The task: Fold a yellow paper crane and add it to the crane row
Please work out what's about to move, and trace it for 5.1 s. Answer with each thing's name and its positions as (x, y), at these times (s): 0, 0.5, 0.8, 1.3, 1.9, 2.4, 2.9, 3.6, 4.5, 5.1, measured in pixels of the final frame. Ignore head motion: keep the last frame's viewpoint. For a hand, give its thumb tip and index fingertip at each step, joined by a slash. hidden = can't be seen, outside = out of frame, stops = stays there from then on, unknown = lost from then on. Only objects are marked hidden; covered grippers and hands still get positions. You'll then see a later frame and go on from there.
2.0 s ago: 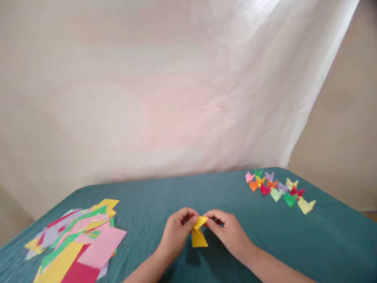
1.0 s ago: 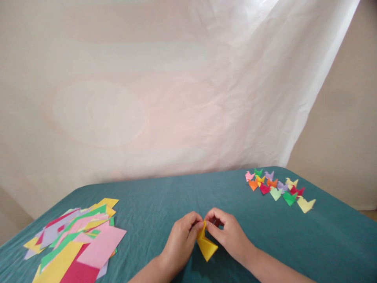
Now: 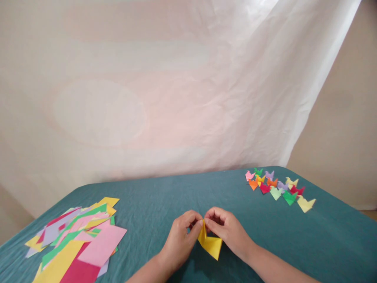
yellow folded paper crane: (209, 243) (208, 241) (208, 244) (202, 237) (200, 216) (201, 223) (203, 222) (203, 224) (201, 227) (203, 223)
left hand: (201, 221)/(205, 231) (200, 220)/(203, 227) (201, 220)/(202, 231) (196, 213)/(199, 216) (195, 219)/(198, 222) (197, 219)/(195, 222) (197, 221)/(197, 219) (200, 226)/(200, 217) (196, 216)/(198, 212) (197, 222)/(198, 219)
right hand: (205, 220)/(206, 225) (204, 222)/(205, 229) (203, 226)/(205, 232) (201, 228)/(203, 235) (213, 208)/(210, 209) (208, 222)/(204, 218) (208, 218)/(210, 218) (207, 222)/(205, 219) (205, 225)/(206, 220) (207, 218)/(207, 219)

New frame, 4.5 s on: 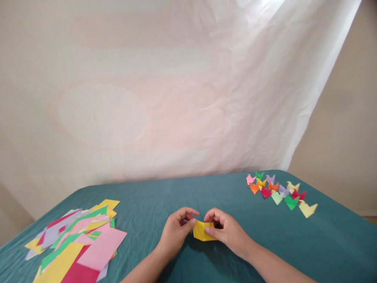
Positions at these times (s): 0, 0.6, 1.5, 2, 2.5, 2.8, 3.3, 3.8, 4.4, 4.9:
yellow folded paper crane: (202, 231) (204, 227) (204, 231) (202, 232) (201, 233) (201, 234) (200, 235) (200, 236) (200, 236) (208, 220)
left hand: (197, 220)/(198, 216) (197, 226)/(199, 223) (201, 231)/(202, 225) (194, 231)/(199, 224) (193, 232)/(199, 228) (195, 232)/(199, 229) (195, 234)/(198, 230) (193, 234)/(198, 231) (193, 233)/(198, 230) (200, 223)/(196, 214)
right hand: (206, 230)/(207, 224) (208, 223)/(208, 223) (207, 231)/(206, 226) (209, 233)/(203, 226) (208, 233)/(201, 229) (205, 235)/(203, 231) (205, 235)/(203, 234) (204, 235)/(202, 235) (205, 236)/(201, 233) (209, 224)/(209, 227)

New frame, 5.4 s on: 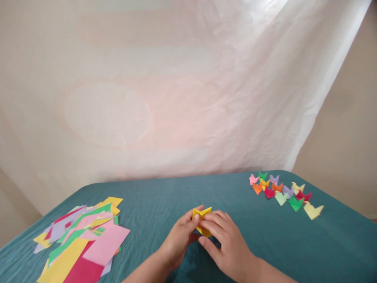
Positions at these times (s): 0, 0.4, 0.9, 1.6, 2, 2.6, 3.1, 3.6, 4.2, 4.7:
yellow folded paper crane: (201, 219) (205, 249) (203, 235) (202, 226) (203, 234) (200, 236) (200, 232) (200, 232) (202, 237) (203, 237)
left hand: (200, 214)/(204, 208) (212, 234)/(213, 248) (208, 225)/(208, 225) (206, 219)/(206, 223) (210, 225)/(207, 227) (208, 225)/(212, 233) (206, 222)/(208, 227) (205, 222)/(205, 223) (208, 226)/(207, 229) (208, 226)/(208, 230)
right hand: (202, 239)/(198, 229) (207, 228)/(205, 230) (210, 219)/(211, 223) (214, 214)/(213, 219) (210, 222)/(208, 222) (209, 225)/(203, 225) (210, 227)/(203, 229) (209, 226)/(206, 225) (212, 224)/(208, 228) (212, 224)/(209, 228)

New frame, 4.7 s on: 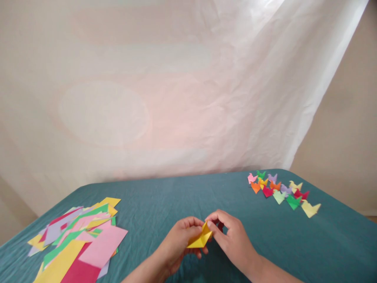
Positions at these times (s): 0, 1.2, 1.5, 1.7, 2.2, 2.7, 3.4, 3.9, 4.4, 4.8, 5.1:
yellow folded paper crane: (201, 237) (201, 238) (203, 242) (203, 242) (205, 243) (204, 240) (205, 244) (207, 249) (209, 251) stops
left hand: (207, 226)/(206, 230) (203, 223)/(203, 232) (203, 224)/(204, 233) (204, 224)/(204, 233) (204, 225)/(206, 235) (202, 224)/(205, 234) (203, 219)/(203, 225) (206, 222)/(203, 229) stops

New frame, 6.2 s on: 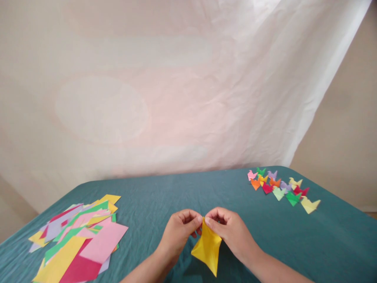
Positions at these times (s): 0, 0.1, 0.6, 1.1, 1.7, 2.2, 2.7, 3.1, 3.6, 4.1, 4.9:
yellow folded paper crane: (207, 247) (207, 247) (207, 248) (207, 247) (207, 244) (205, 236) (201, 232) (199, 230) (202, 235) (203, 233) (202, 228)
left hand: (205, 216)/(204, 224) (205, 216)/(204, 224) (204, 217)/(203, 224) (204, 215)/(203, 224) (204, 217)/(204, 224) (205, 226)/(206, 227) (205, 221)/(199, 218) (204, 220)/(198, 217) (202, 226)/(202, 222) (203, 229)/(202, 226) (205, 230)/(204, 211)
right hand: (206, 219)/(206, 224) (206, 220)/(206, 225) (206, 220)/(206, 226) (206, 219)/(206, 225) (206, 217)/(206, 223) (207, 218)/(206, 220) (208, 215)/(208, 218) (210, 213)/(209, 217) (207, 214)/(207, 221) (210, 212)/(206, 221) (208, 216)/(206, 219)

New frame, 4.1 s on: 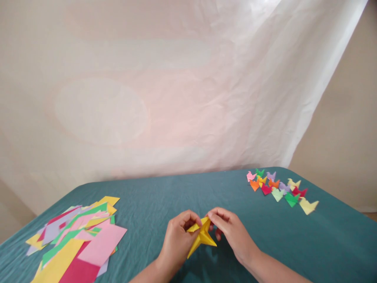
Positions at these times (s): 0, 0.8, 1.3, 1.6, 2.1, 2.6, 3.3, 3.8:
yellow folded paper crane: (202, 235) (202, 230) (202, 238) (203, 240) (202, 243) (201, 242) (201, 244) (208, 249)
left hand: (202, 230)/(202, 227) (204, 231)/(203, 212) (205, 224)/(206, 225) (206, 227)/(207, 228) (206, 227)/(205, 228) (205, 228)/(204, 229) (203, 224)/(205, 231) (201, 232)/(203, 237)
right hand: (209, 213)/(206, 222) (207, 218)/(205, 220) stops

